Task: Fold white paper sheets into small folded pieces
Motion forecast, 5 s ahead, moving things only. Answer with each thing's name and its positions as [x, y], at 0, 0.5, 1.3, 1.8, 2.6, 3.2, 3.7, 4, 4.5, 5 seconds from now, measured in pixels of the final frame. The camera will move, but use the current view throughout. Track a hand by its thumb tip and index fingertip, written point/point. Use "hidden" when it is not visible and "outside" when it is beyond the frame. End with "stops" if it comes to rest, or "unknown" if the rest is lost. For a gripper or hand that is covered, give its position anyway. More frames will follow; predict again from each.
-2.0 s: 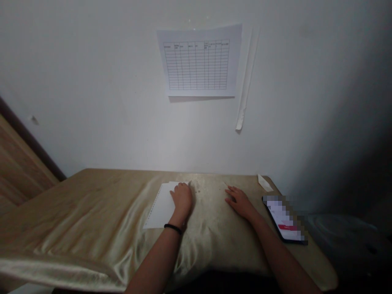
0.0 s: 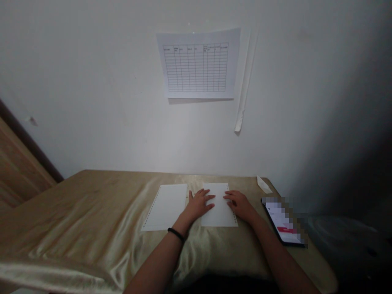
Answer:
white loose-leaf paper sheet: [218, 205] [218, 205] [218, 203] [218, 195] [217, 197] [219, 198] [219, 204] [219, 204] [220, 206] [219, 197]
left hand: [214, 206]/[215, 197] [210, 207]/[213, 201] [214, 227]/[218, 206] unknown
right hand: [230, 203]/[224, 198] [236, 201]/[228, 197] [237, 203]/[230, 197] [234, 200]/[231, 199] [232, 200]/[232, 202] [233, 198]/[233, 195] [231, 200]/[231, 197] [231, 202]/[230, 197] [231, 201]/[230, 196] [233, 191]/[233, 188]

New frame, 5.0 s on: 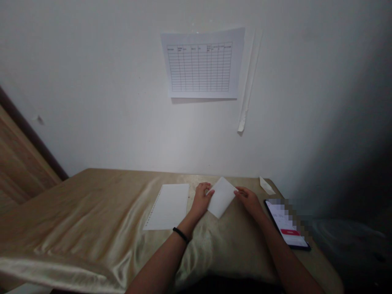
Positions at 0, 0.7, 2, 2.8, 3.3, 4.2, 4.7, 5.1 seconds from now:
white loose-leaf paper sheet: [221, 197] [228, 202] [226, 206] stops

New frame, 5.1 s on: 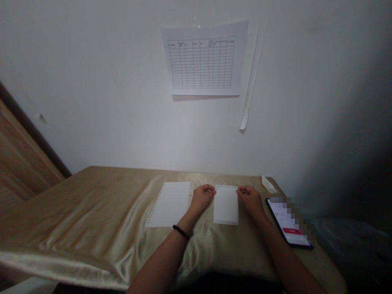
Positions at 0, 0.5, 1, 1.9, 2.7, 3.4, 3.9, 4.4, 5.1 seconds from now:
left hand: [214, 192]/[215, 191] [212, 197]/[212, 196] [215, 199]/[216, 198] [215, 201]/[216, 198] [217, 200]/[213, 191] [216, 201]/[213, 187] [216, 198]/[214, 187] stops
right hand: [238, 191]/[238, 190] [235, 197]/[232, 197] [235, 198]/[231, 200] [234, 216]/[231, 200] [234, 202]/[239, 202] [230, 206]/[228, 197] [225, 208]/[226, 197] [223, 206]/[226, 196] [218, 206]/[225, 195]

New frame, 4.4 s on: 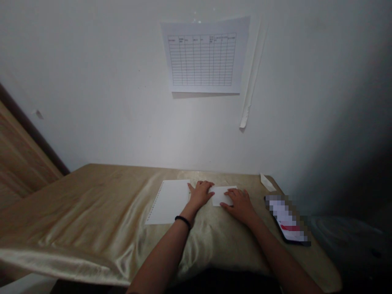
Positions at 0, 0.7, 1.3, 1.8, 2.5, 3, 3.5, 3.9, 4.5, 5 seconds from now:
white loose-leaf paper sheet: [224, 196] [225, 197] [225, 197] [224, 196] [226, 197] [226, 196] [224, 195] [224, 198] [225, 204] [225, 204]
left hand: [213, 192]/[214, 185] [213, 193]/[212, 189] [212, 197]/[212, 189] [216, 205]/[212, 191] [216, 205]/[212, 190] [216, 205]/[212, 191] [218, 205]/[218, 195] [222, 207]/[220, 203] [226, 208]/[226, 201] [227, 204]/[229, 194]
right hand: [222, 203]/[225, 194] [218, 204]/[225, 193] [216, 205]/[225, 194] [219, 204]/[225, 194] [244, 206]/[235, 192] [250, 204]/[238, 193] [236, 200]/[236, 195] [235, 197]/[236, 192] [233, 197]/[232, 196] [234, 198]/[232, 191]

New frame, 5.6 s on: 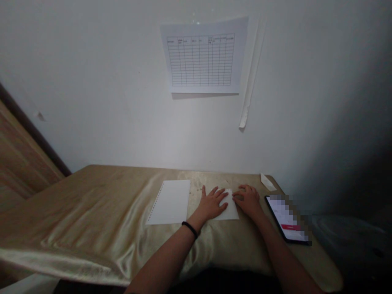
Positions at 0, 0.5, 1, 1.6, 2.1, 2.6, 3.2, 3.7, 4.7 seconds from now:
left hand: [228, 204]/[229, 194] [228, 204]/[230, 194] [228, 204]/[230, 193] [229, 204]/[230, 194] [229, 204]/[230, 193] [229, 204]/[230, 193] [228, 204]/[230, 193] [228, 204]/[230, 193] [222, 200]/[220, 193]
right hand: [235, 197]/[234, 195] [235, 195]/[236, 196] [235, 192]/[233, 189] [235, 198]/[235, 197] [238, 209]/[237, 208] [241, 221]/[241, 219] [239, 216]/[238, 215] [235, 195]/[235, 195] [233, 197]/[227, 190]

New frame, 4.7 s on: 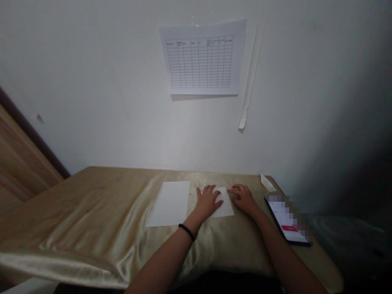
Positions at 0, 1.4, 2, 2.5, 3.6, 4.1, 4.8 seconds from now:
white loose-leaf paper sheet: [220, 202] [217, 195] [220, 193] [222, 192] [222, 195] stops
left hand: [222, 202]/[220, 194] [225, 204]/[224, 204] [220, 193]/[219, 198] [218, 196]/[213, 189] [217, 197]/[218, 194] stops
right hand: [233, 198]/[227, 191] [231, 202]/[228, 200] [232, 197]/[229, 197] [232, 193]/[231, 192] [230, 197]/[227, 196] [230, 196]/[228, 194] [231, 197]/[228, 192]

